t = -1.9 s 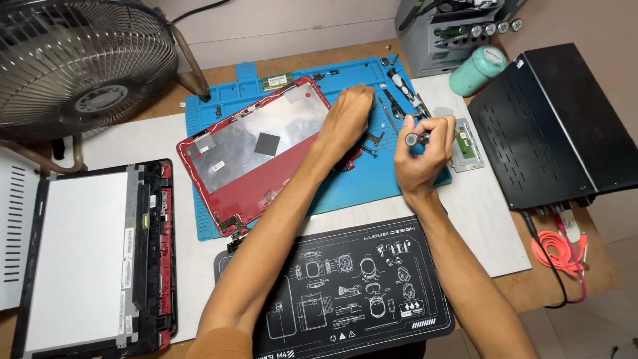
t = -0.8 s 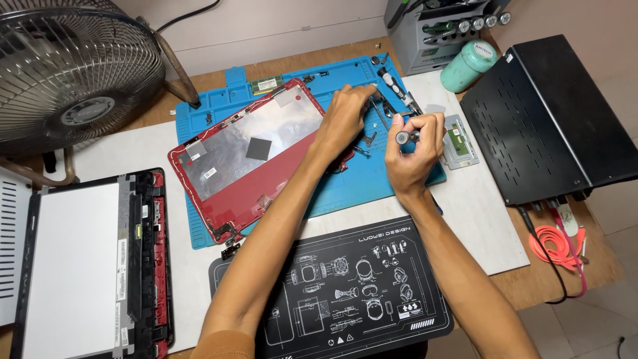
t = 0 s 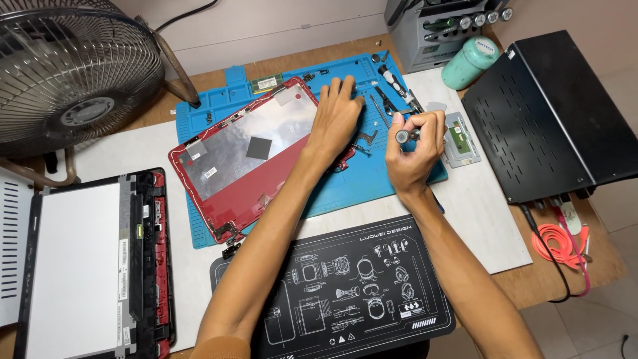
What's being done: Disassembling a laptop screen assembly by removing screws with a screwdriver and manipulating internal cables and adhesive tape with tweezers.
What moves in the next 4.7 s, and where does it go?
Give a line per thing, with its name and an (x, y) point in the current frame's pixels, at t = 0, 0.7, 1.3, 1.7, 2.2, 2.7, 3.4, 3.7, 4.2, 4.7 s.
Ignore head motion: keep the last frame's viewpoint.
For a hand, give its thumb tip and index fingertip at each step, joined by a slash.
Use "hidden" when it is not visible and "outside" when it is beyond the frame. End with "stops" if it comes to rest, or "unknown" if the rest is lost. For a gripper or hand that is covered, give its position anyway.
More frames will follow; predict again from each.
silver and black precision screwdriver: (408, 136) (407, 136) (407, 136) (406, 137) (404, 136) (364, 155) (377, 159) (371, 161) (340, 221) (334, 230)
black metal laptop hinge: (365, 138) (365, 138) (365, 138) (365, 138) (365, 138) (365, 138) (364, 136) (363, 137) (312, 167) (297, 182)
black metal laptop hinge: (229, 243) (229, 243) (229, 243) (229, 243) (229, 243) (227, 238) (224, 231) (232, 226) (278, 203) (289, 207)
left hand: (351, 107)/(360, 105) (353, 108)/(360, 108) (352, 110)/(358, 109) (350, 108)/(358, 106) (323, 105)/(332, 96) (272, 141)/(271, 129) (237, 248)/(236, 243) (228, 238)/(231, 231) (274, 217)/(281, 218) (286, 217)/(290, 204)
right hand: (401, 113)/(407, 136) (400, 113)/(406, 136) (400, 113)/(406, 136) (400, 114)/(406, 136) (396, 115)/(403, 136) (351, 134)/(366, 148) (361, 147)/(369, 138) (363, 148)/(367, 147) (319, 186)/(312, 183) (311, 198)/(304, 198)

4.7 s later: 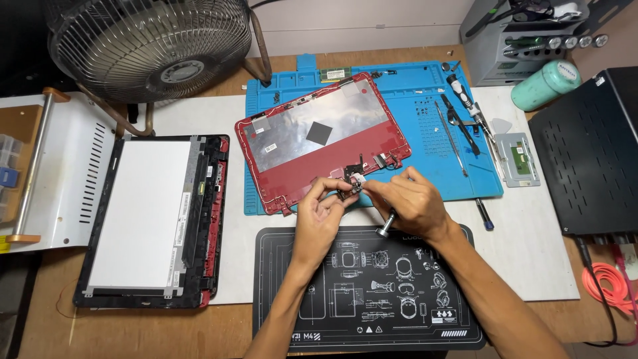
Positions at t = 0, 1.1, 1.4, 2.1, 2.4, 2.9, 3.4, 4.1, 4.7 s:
silver and black precision screwdriver: (389, 221) (425, 192) (432, 186) (438, 130) (430, 149) (419, 155) (416, 156) (408, 151) (408, 151)
black metal laptop hinge: (355, 172) (407, 67) (416, 76) stops
black metal laptop hinge: (348, 191) (403, 62) (411, 64) (400, 71) stops
left hand: (343, 201)/(350, 189) (398, 70)/(402, 57) (415, 68)/(410, 58) (347, 140)/(342, 137) (336, 183)/(331, 175) (332, 189)/(333, 175) (328, 185)/(332, 174) (336, 180)/(339, 174) (342, 173)/(341, 174)
right hand: (372, 187)/(365, 186) (389, 169)/(387, 161) (395, 164)/(393, 158) (437, 138)/(438, 123) (425, 149)/(431, 138) (418, 158)/(427, 151) (413, 155)/(426, 147) (370, 173)/(369, 164) (368, 175)/(367, 168)

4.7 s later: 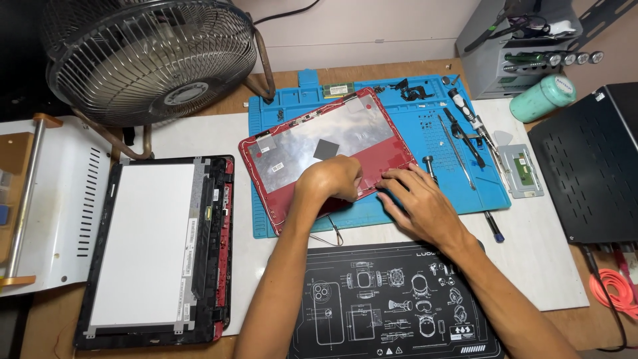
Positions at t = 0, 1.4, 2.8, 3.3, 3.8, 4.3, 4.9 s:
metal tweezers: (495, 161) (495, 154) (472, 145) (422, 166) (409, 185) (392, 193) (395, 190)
right hand: (380, 195)/(379, 187) (501, 168)/(504, 165) (461, 153)/(465, 146) (402, 167)/(401, 164) (383, 188)/(385, 182) (372, 197)/(372, 191) (376, 192)/(374, 189)

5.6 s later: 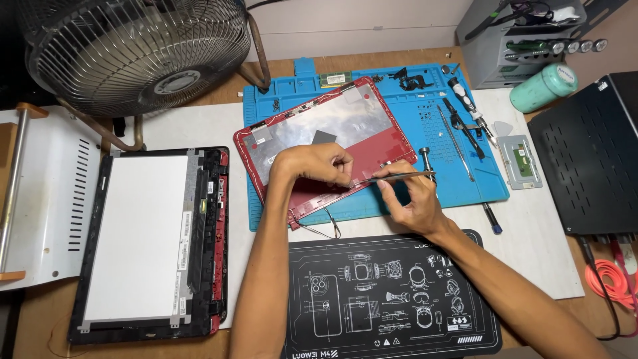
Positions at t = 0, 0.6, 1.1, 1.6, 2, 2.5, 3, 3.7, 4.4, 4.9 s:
red laptop lid: (325, 149) (323, 152) (317, 160) stops
metal tweezers: (397, 177) (403, 176) (395, 190) (429, 168) (429, 168) (419, 189) (417, 193) (402, 196) (423, 182) (418, 181)
left hand: (353, 187)/(341, 184) (371, 160)/(360, 153) (364, 172)/(357, 173) (362, 177)/(356, 179) (363, 179)/(356, 180) (364, 179)/(359, 182) (363, 179)/(360, 183) (362, 179)/(357, 179) (356, 189)/(354, 183) (356, 188)/(353, 183)
right hand: (379, 180)/(377, 175) (381, 183)/(378, 179) (374, 194)/(372, 188) (407, 168)/(408, 165) (405, 165)/(408, 162) (395, 180)/(397, 179) (395, 190)/(395, 187) (386, 193)/(381, 192) (401, 186)/(400, 181) (401, 186)/(397, 180)

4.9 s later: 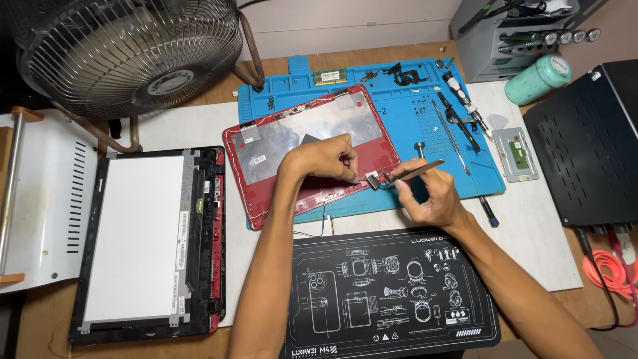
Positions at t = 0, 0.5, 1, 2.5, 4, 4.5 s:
left hand: (352, 184)/(349, 178) (355, 181)/(354, 179) (358, 179)/(357, 177) (357, 180)/(357, 177) (361, 178)/(355, 176) (366, 178)/(360, 175)

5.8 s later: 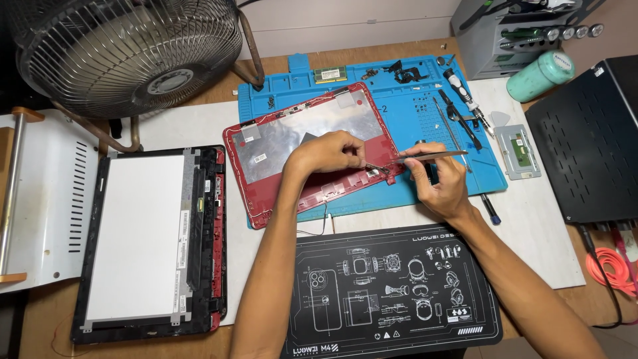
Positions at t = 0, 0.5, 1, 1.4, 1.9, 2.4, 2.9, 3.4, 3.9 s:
metal tweezers: (431, 156) (427, 156) (421, 160) (421, 160) (423, 160) (423, 162) (414, 164) (416, 165) (419, 163)
right hand: (410, 158)/(410, 153) (407, 158)/(406, 153) (401, 160)/(400, 156) stops

